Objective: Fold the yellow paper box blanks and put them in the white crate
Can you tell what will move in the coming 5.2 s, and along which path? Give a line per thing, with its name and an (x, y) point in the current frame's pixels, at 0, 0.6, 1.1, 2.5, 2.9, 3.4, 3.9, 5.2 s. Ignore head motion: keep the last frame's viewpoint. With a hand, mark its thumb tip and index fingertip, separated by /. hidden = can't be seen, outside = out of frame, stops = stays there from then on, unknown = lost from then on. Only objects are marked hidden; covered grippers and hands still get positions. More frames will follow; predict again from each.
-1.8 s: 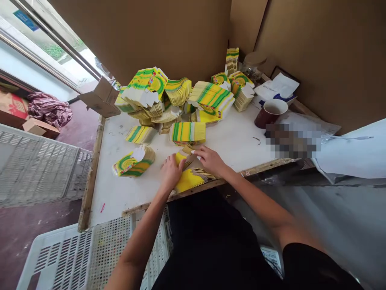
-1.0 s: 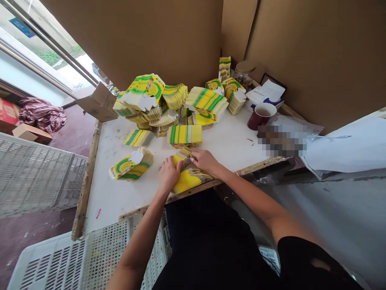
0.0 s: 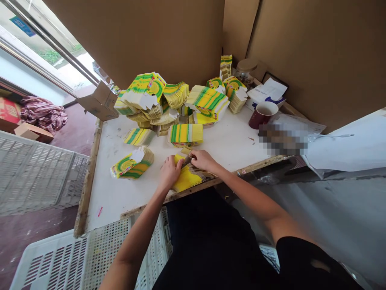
small white piece: (192, 159) (198, 156) (195, 159) hidden (199, 166) (191, 154) hidden hidden
right hand: (193, 160)/(189, 160) (198, 157)/(191, 156) (194, 159)/(192, 160) (190, 158)/(187, 160) (198, 167)/(193, 169) (194, 155)/(190, 157) (188, 155)/(185, 152) (190, 155)/(183, 155)

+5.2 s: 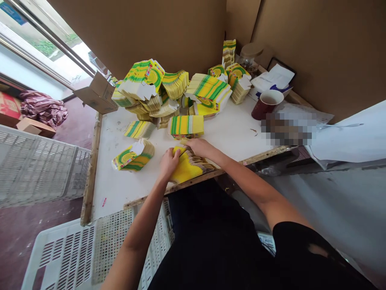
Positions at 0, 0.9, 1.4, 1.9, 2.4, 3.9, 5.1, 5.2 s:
right hand: (191, 147)/(184, 148) (198, 147)/(192, 148) (195, 148)/(194, 152) (195, 147)/(192, 149) (189, 145)/(189, 143) stops

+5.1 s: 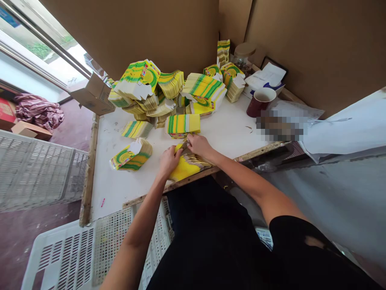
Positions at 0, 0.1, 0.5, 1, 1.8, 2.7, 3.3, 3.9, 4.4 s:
small white piece: hidden hidden hidden (192, 151) (190, 143) (189, 144) (188, 145) (187, 142) (186, 139)
right hand: (188, 144)/(187, 140) (187, 143)/(187, 141) (181, 150)/(180, 152) (192, 152)/(187, 155) (191, 144)/(188, 147) (185, 146)/(187, 150) (192, 147)/(186, 149) (194, 145)/(186, 144) (192, 147)/(183, 140)

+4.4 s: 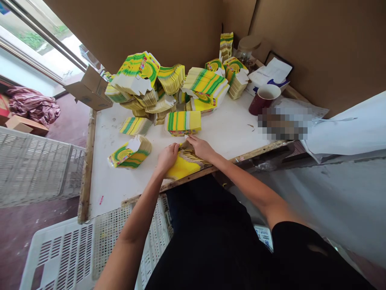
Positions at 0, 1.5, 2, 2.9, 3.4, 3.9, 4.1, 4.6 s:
small white piece: (186, 137) (188, 143) hidden hidden hidden (194, 147) (192, 146) (202, 158)
left hand: (177, 145)/(178, 150) (178, 146)/(179, 148) (173, 147)/(175, 148) (172, 147)/(174, 147) (172, 147)/(174, 145) (147, 155)/(157, 151) (151, 154)/(159, 147) (172, 185)/(163, 154)
right hand: (192, 145)/(183, 137) (187, 143)/(186, 141) (180, 139)/(179, 138) (176, 146)/(174, 148) (180, 142)/(179, 143) (186, 148)/(185, 148) (185, 147)/(184, 144) (195, 160)/(188, 143)

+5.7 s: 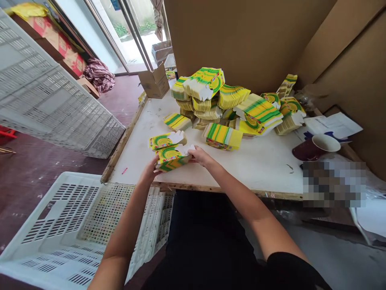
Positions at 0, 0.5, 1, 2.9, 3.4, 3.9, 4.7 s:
stack of yellow-green box blanks: (173, 158) (169, 156) (161, 152) stops
stack of yellow-green box blanks: (204, 83) (204, 83) (204, 83) (202, 88) (201, 89) (201, 83) (223, 160)
small white piece: (192, 149) hidden hidden hidden hidden hidden (226, 178)
right hand: (185, 154)/(186, 149) (179, 150)/(178, 149) (171, 147)/(172, 144) (212, 94)/(188, 82) (209, 100)/(190, 84) (210, 94)/(197, 68) (217, 176)/(215, 160)

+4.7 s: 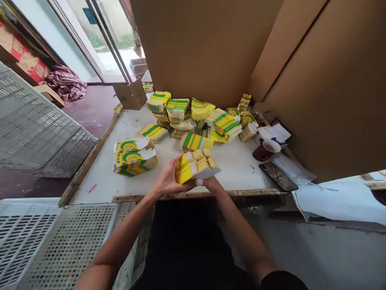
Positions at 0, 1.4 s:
stack of yellow-green box blanks: (196, 166) (187, 169)
small white piece: (200, 182) (213, 180)
right hand: (191, 181)/(190, 166) (210, 177)/(209, 180)

